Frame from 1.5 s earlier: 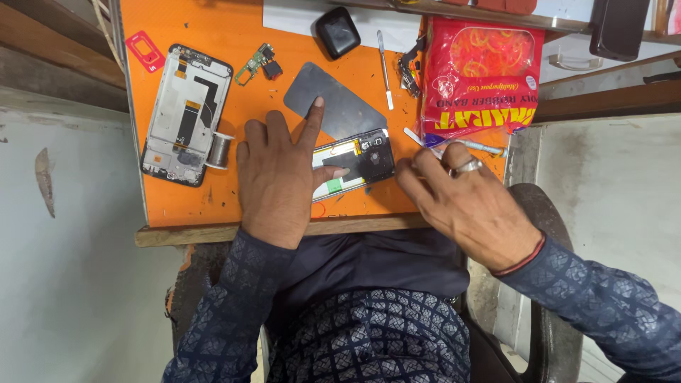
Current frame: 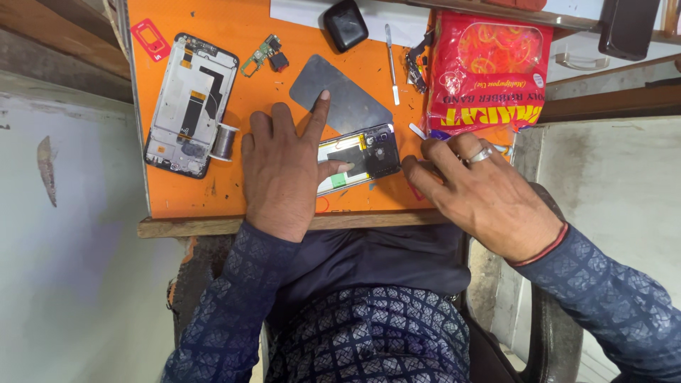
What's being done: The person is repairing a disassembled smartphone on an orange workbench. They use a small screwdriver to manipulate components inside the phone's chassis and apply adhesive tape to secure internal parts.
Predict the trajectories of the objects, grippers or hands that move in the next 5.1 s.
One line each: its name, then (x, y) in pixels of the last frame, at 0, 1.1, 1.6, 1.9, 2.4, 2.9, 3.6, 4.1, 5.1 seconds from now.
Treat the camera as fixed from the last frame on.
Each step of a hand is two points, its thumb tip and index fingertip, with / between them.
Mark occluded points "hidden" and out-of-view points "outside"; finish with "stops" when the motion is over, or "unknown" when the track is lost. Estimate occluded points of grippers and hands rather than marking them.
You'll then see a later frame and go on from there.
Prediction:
right hand: (445, 190)/(412, 158) (449, 198)/(418, 170) (438, 201)/(413, 173) (436, 202)/(412, 178) (418, 188)/(432, 169) (426, 204)/(398, 180) (432, 191)/(404, 170) (436, 187)/(406, 158) (436, 191)/(402, 161)

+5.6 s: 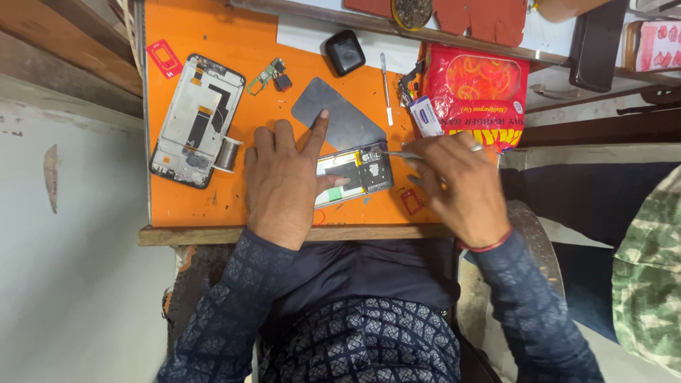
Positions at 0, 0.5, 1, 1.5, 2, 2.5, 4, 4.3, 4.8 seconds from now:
metal tweezers: (404, 155) (396, 112) stops
white and blue bandage wrapper: (426, 117) (426, 114) (414, 121) (338, 162) (344, 170) (322, 154) (353, 174) (353, 171) (370, 142)
left hand: (342, 183)/(320, 113) (337, 181)/(320, 111) (342, 160)/(319, 112) (324, 139)/(289, 87) (340, 156)/(301, 98) (303, 130)/(251, 86) (345, 154)/(300, 88) (345, 155)/(303, 88) (352, 156)/(301, 95)
right hand: (424, 166)/(410, 151) (435, 122)/(436, 111) (418, 131)/(423, 118) (341, 160)/(348, 141) (352, 162)/(365, 131) (356, 174)/(388, 152) (367, 170)/(385, 135) (369, 170)/(388, 133) (367, 160)/(405, 145)

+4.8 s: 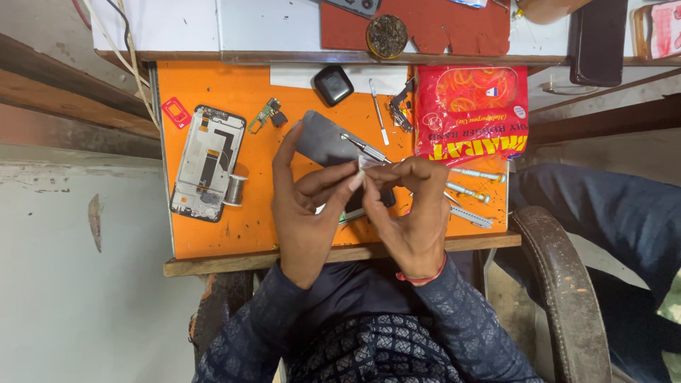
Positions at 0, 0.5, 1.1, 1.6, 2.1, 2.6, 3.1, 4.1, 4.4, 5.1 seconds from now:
white and blue bandage wrapper: (365, 168) (356, 170) (379, 180) (375, 204) (369, 209) (363, 215) (505, 154) hidden hidden hidden
tan adhesive bandage strip: hidden hidden hidden hidden hidden hidden (332, 167) (376, 182) (376, 185) (381, 191)
left hand: (354, 180)/(302, 128) (347, 178)/(275, 127) (353, 180)/(301, 125) (367, 198)/(339, 150) (371, 195)/(342, 152) (356, 195)/(345, 164) (327, 166)/(283, 133) (357, 182)/(340, 149) (364, 192)/(341, 150) (364, 196)/(346, 158)
right hand: (368, 183)/(402, 166) (368, 180)/(406, 169) (413, 172)/(416, 144) (390, 169)/(386, 179) (388, 175)/(385, 177) (384, 179)/(378, 182) (521, 144)/(536, 142) (383, 187)/(384, 174) (386, 192)/(395, 182) (391, 196)/(399, 192)

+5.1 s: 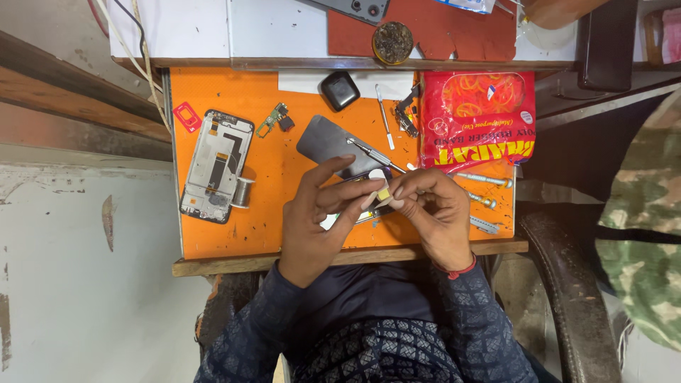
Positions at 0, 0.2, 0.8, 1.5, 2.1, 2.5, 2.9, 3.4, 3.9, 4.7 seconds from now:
tan adhesive bandage strip: (383, 195) (381, 195) (382, 174) (360, 175) (355, 177) (351, 177) stops
white backing paper tab: (376, 176) (375, 177) (262, 138) stops
white backing paper tab: hidden hidden (383, 190) (369, 190) (362, 193) (357, 195) (357, 197) (357, 197) (392, 182) (455, 156)
left hand: (366, 200)/(348, 161) (365, 203)/(347, 167) (301, 161)/(299, 142) (325, 172)/(352, 178) (345, 184)/(351, 177) (345, 185)/(348, 179) (343, 183)/(348, 180) (346, 184)/(350, 183) (342, 182)/(346, 184) (345, 181)/(353, 189)
right hand: (394, 199)/(402, 195) (392, 201)/(401, 196) (405, 190)/(405, 186) (380, 211)/(370, 193) (374, 213)/(362, 196) (368, 215)/(356, 197) (367, 217)/(355, 197) (369, 216)/(355, 198) (390, 199)/(376, 180) (470, 173)/(489, 148)

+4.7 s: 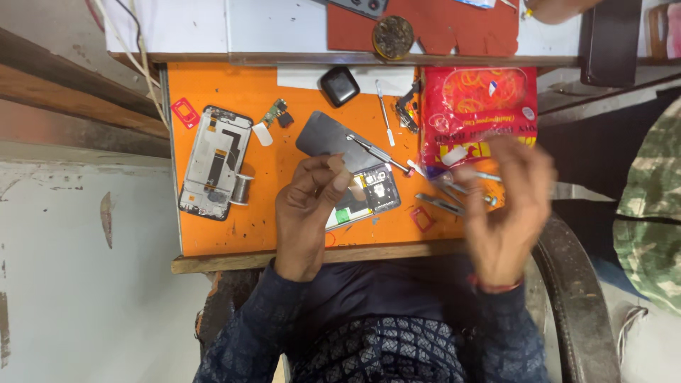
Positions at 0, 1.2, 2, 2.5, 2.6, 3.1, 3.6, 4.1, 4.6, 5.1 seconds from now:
tan adhesive bandage strip: (349, 180) (377, 220) (354, 185) hidden hidden hidden hidden hidden (390, 212) (384, 211)
left hand: (344, 182)/(352, 189) (365, 231)/(363, 236) (363, 212)/(365, 209) (375, 221)/(379, 204) (374, 222)/(380, 203) (381, 221)/(379, 200) (378, 223)/(380, 199) stops
right hand: (469, 173)/(488, 147) (383, 214)/(378, 212) (381, 228)/(364, 193) (386, 198)/(383, 191) (387, 196)/(384, 189) (386, 198)/(383, 192) (387, 209)/(390, 192) (396, 217)/(409, 178) (395, 211)/(399, 204) (394, 208)/(390, 208)

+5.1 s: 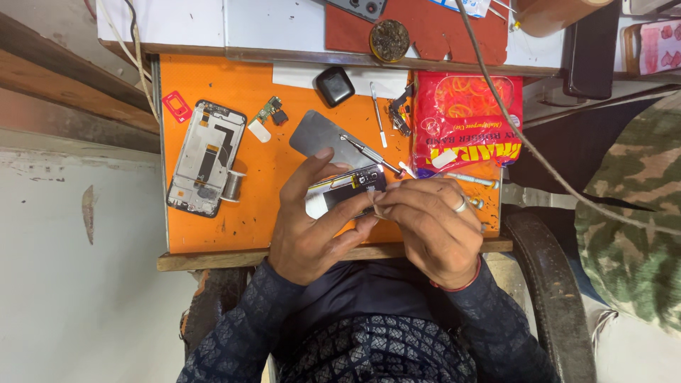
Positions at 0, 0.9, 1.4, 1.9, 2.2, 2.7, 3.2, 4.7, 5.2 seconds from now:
opened smartphone with battery and green sticker: (338, 193) (338, 193) (338, 193) (338, 193) (338, 193) (338, 193) (338, 193) (313, 190) (307, 188)
metal tweezers: (370, 153) (370, 153) (370, 153) (370, 153) (370, 153) (370, 153) (370, 153) (345, 179) (370, 172)
left hand: (369, 217)/(371, 194) (370, 215)/(371, 193) (374, 223)/(376, 204) (372, 234)/(383, 217) (355, 217)/(377, 196) (345, 200)/(343, 183) (350, 199)/(324, 134) (355, 206)/(333, 149) (350, 200)/(333, 138)
right hand: (390, 204)/(386, 203) (389, 201)/(394, 202) (393, 198)/(393, 198) (383, 195)/(378, 164) (401, 212)/(383, 188) (414, 168)/(397, 148) (373, 159)/(376, 144) (399, 172)/(381, 163) (395, 169)/(391, 159)

